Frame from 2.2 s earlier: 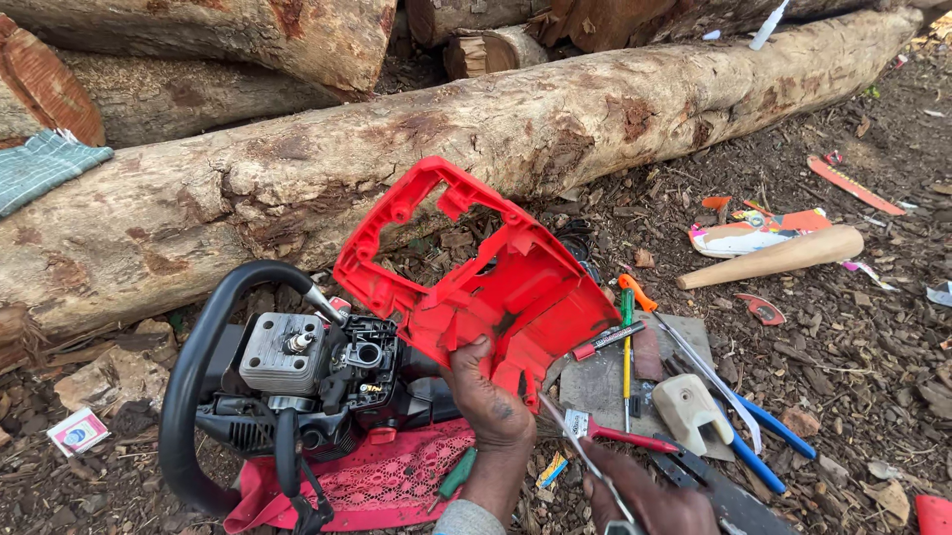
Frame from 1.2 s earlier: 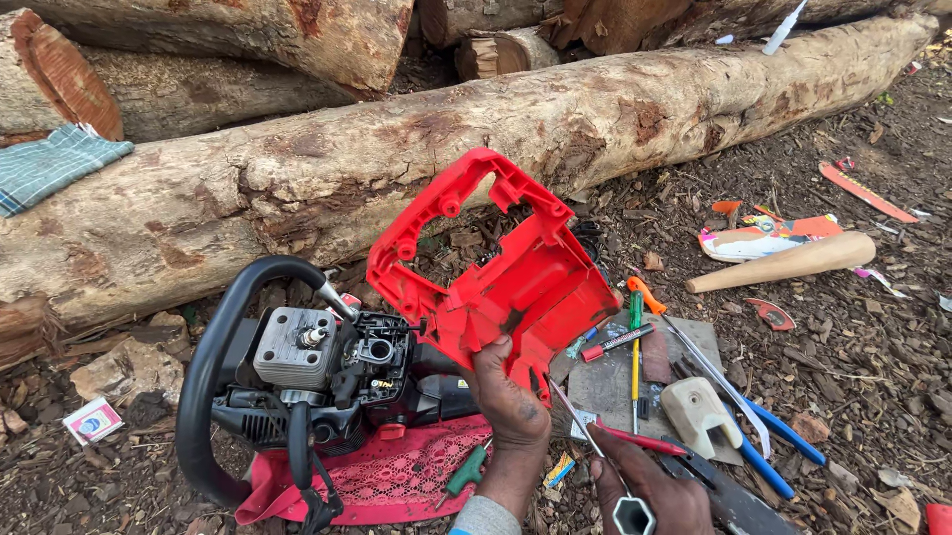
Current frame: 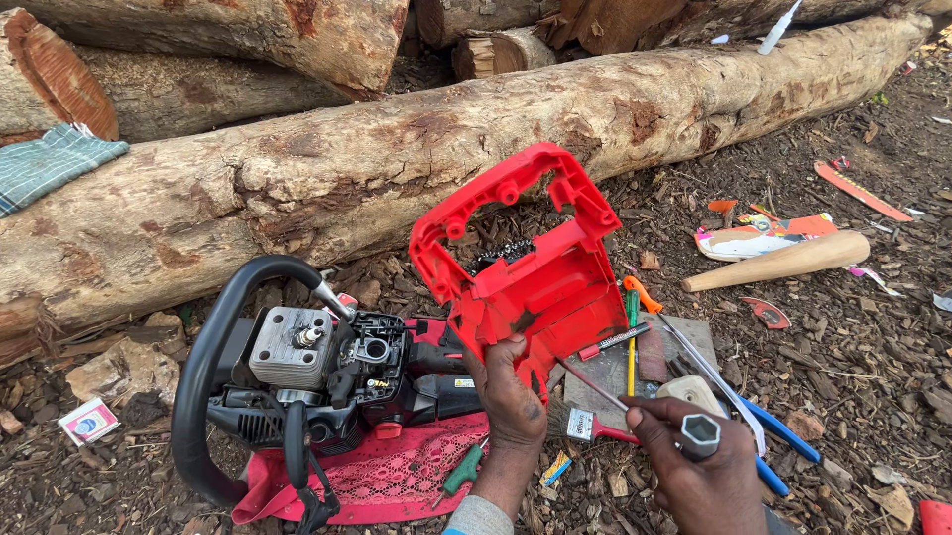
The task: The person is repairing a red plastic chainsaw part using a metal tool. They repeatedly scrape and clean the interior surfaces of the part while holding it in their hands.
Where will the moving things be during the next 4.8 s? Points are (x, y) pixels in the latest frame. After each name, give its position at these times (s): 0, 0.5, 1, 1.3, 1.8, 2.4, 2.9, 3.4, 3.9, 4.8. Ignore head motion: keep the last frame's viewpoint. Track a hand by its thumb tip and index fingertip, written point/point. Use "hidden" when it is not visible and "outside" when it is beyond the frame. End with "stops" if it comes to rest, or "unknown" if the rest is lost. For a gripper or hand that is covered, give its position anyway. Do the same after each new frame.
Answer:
metal socket wrench with screwdriver tip: (640, 410) (644, 423) (658, 406) (644, 414) (643, 414) (640, 422) (631, 433) stops
left hand: (516, 346)/(522, 342) (501, 341)/(500, 325) (522, 344)/(518, 334) (519, 346)/(517, 337) (522, 349)/(520, 340) (514, 345)/(511, 334) (490, 325)/(487, 302) (493, 318)/(490, 299) (488, 317)/(484, 300) (512, 341)/(500, 315)
right hand: (635, 414)/(627, 412) (637, 417)/(629, 423) (648, 405)/(642, 409) (643, 411)/(636, 412) (640, 410)/(630, 409) (632, 418)/(625, 414) (606, 434)/(606, 425) (614, 428)/(614, 416) (613, 425)/(615, 412) (618, 422)/(618, 428)

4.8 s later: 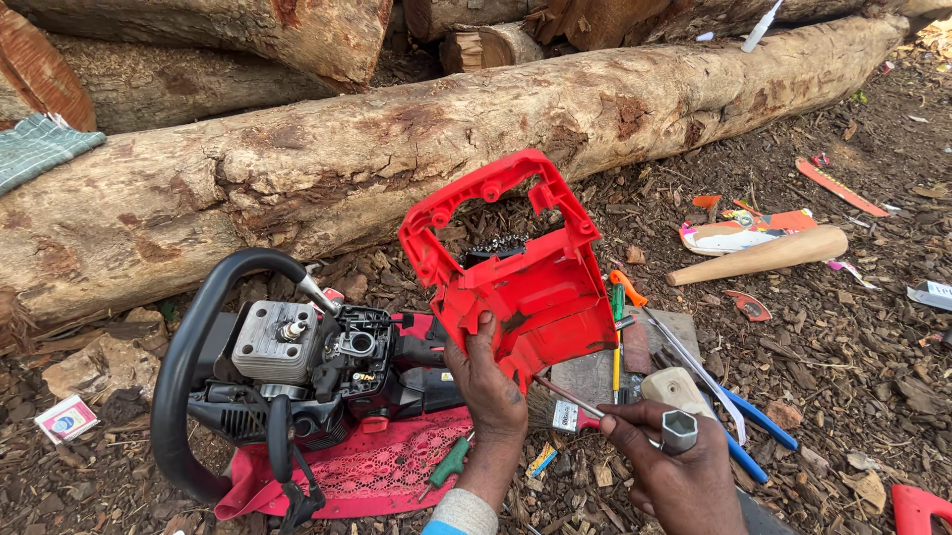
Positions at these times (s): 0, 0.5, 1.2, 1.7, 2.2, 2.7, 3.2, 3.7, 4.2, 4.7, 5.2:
red plastic chainsaw cover: (510, 272) (507, 275) (460, 285) (435, 300) (439, 293) (480, 290) (520, 281) (598, 298) (566, 282) (474, 267) (465, 260)
metal socket wrench with screwdriver tip: (619, 421) (616, 424) (608, 438) (590, 437) (597, 440) (602, 427) (605, 436) (624, 421) (608, 447) (601, 456) (601, 459)
left hand: (499, 335)/(487, 309) (500, 340)/(480, 307) (439, 325)/(444, 302) (417, 339)/(435, 309) (425, 337)/(429, 315) (456, 328)/(455, 300) (478, 304)/(502, 292) (533, 324)/(541, 286) (504, 309)/(532, 293) (442, 313)/(461, 278) (439, 311)/(453, 277)
right hand: (602, 413)/(603, 420) (603, 421)/(599, 424) (593, 436)/(590, 428) (580, 445)/(577, 421) (589, 449)/(587, 424) (594, 438)/(592, 414) (599, 445)/(589, 418) (619, 419)/(615, 418) (604, 457)/(602, 436) (594, 458)/(595, 438) (591, 451)/(599, 434)

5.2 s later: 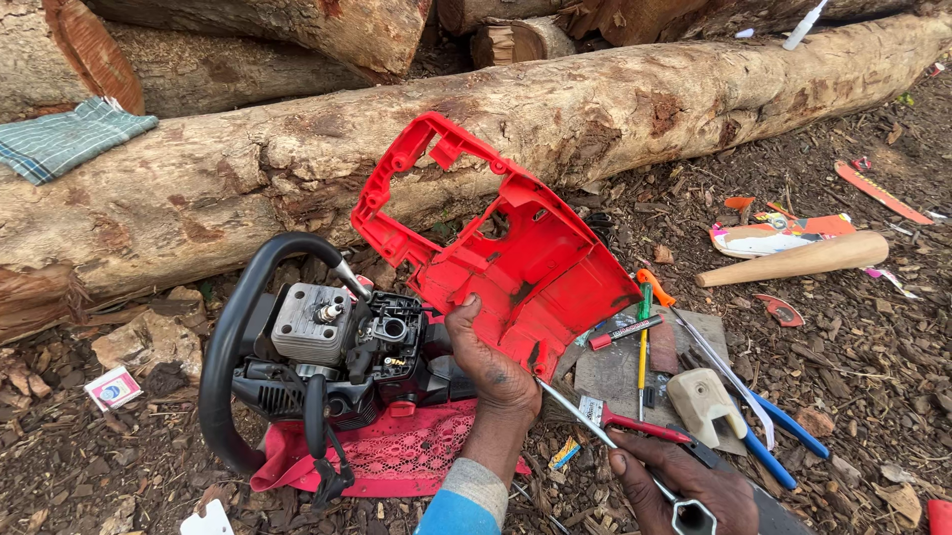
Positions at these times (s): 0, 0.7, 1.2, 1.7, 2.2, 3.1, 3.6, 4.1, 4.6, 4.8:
red plastic chainsaw cover: (495, 253) (522, 253) (550, 259) (603, 265) (587, 269) (591, 270) (598, 268) (645, 290) (637, 276) (635, 280)
metal socket wrench with screwdriver tip: (625, 456) (619, 457) (615, 463) (614, 447) (615, 440) (631, 417) (636, 426) (643, 426) stops
left hand: (468, 302)/(482, 269) (503, 325)/(513, 288) (523, 336)/(511, 303) (547, 350)/(503, 295) (534, 341)/(505, 293) (545, 330)/(546, 307) (547, 332)/(548, 324) (566, 338)/(579, 274) (564, 340)/(559, 272) (570, 350)/(557, 280)
right hand: (615, 448)/(623, 432) (613, 457)/(615, 431) (599, 457)/(606, 431) (606, 458)/(612, 433) (605, 445)/(610, 426) (623, 424)/(617, 405) (630, 423)/(619, 418) (630, 424)/(631, 417) (641, 431)/(619, 418) (630, 427)/(613, 420)

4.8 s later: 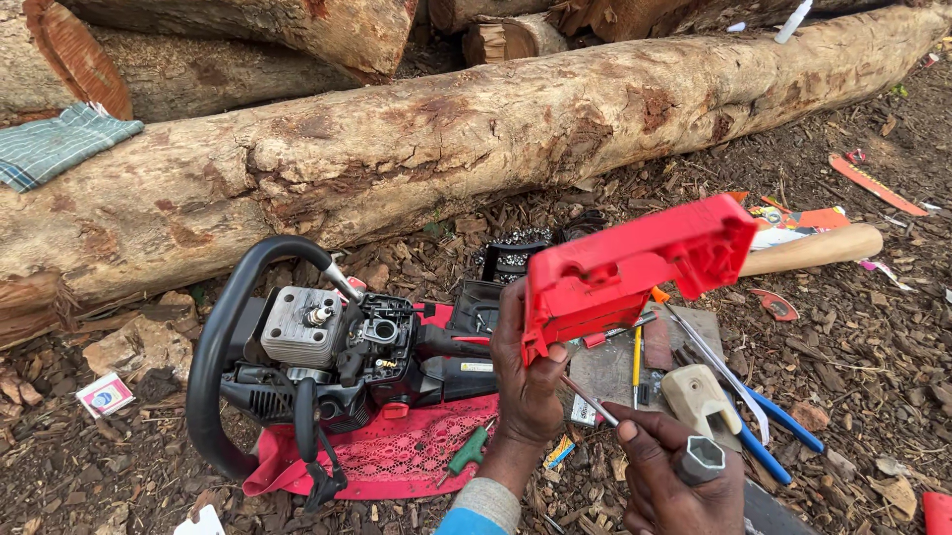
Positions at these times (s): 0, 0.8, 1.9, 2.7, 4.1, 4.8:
red plastic chainsaw cover: (625, 278) (547, 265) (573, 280) (659, 309) (596, 265) (598, 260)
metal socket wrench with screwdriver tip: (637, 431) (610, 441) (628, 428) (647, 433) (629, 446) (660, 420)
left hand: (560, 349)/(548, 278) (517, 315)/(538, 285) (528, 322)/(537, 310) (587, 362)/(573, 296) (539, 341)/(505, 292) (542, 322)/(539, 281)
right hand: (624, 424)/(607, 418) (608, 443)/(614, 416) (628, 440)/(617, 412) (633, 420)/(610, 409) (628, 449)/(616, 439) (670, 422)/(645, 409)

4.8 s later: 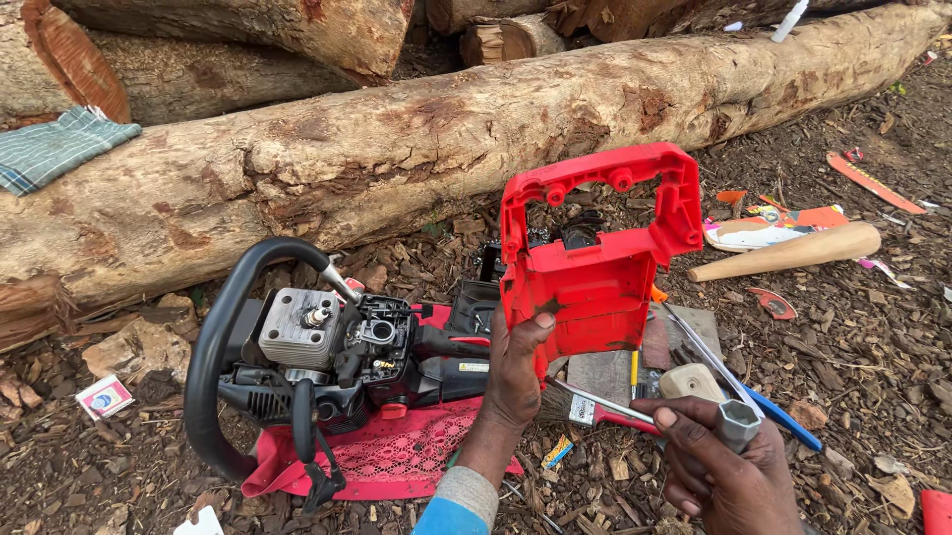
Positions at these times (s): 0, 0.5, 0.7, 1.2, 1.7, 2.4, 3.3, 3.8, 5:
red plastic chainsaw cover: (595, 260) (630, 272) (623, 272) (634, 273) (639, 284) (555, 265) (490, 279) (477, 282) (519, 267)
left hand: (539, 322)/(536, 281) (565, 333)/(558, 271) (558, 331)/(548, 268) (565, 328)/(553, 267) (571, 336)/(566, 271) (516, 307)/(537, 280) (458, 310)/(490, 274) (447, 314)/(478, 269) (497, 302)/(512, 278)
right hand: (668, 421)/(643, 408) (656, 414)/(635, 413) (648, 428)/(636, 428) (662, 406)/(642, 409) (652, 412)/(638, 416) (664, 403)/(643, 407) (671, 411)/(648, 402) (669, 412)/(644, 403) (639, 419)/(631, 411)

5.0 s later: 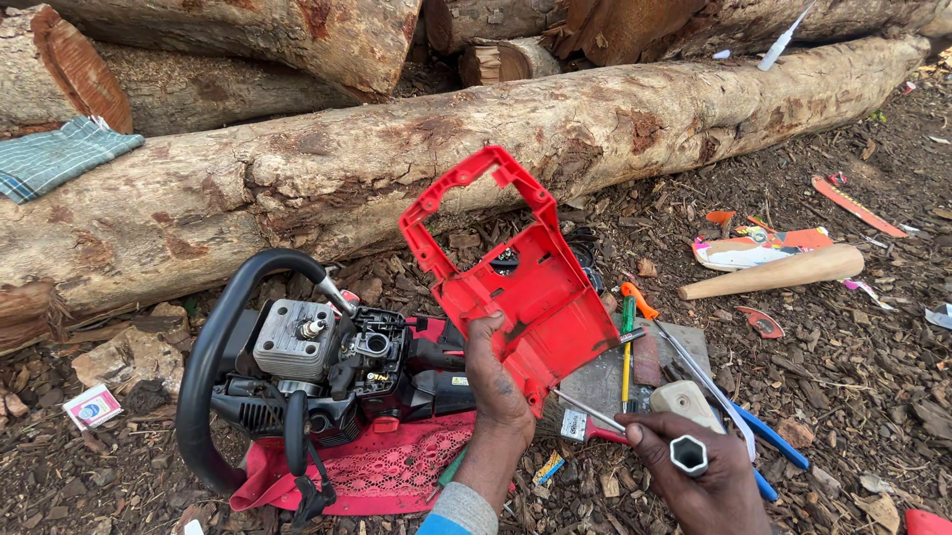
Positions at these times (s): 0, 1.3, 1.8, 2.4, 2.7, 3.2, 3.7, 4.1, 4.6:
red plastic chainsaw cover: (513, 282) (548, 306) (549, 311) (540, 307) (540, 308) (540, 308) (539, 310) (542, 309) (548, 310)
metal socket wrench with screwdriver tip: (631, 431) (665, 392) (598, 441) (616, 441) (616, 438) (621, 436) (620, 434) (620, 437) (626, 428)
left hand: (491, 317)/(506, 293) (508, 315)/(536, 304) (504, 321)/(538, 308) (496, 320)/(526, 308) (496, 321)/(527, 307) (497, 322)/(528, 307) (496, 321)/(528, 309) (501, 323)/(530, 310) (507, 325)/(533, 315)
right hand: (630, 434)/(622, 427) (669, 409)/(668, 377) (595, 447)/(588, 425) (621, 443)/(604, 427) (624, 442)/(607, 422) (627, 441)/(609, 422) (627, 433)/(611, 425) (627, 439)/(609, 420) (634, 429)/(615, 415)

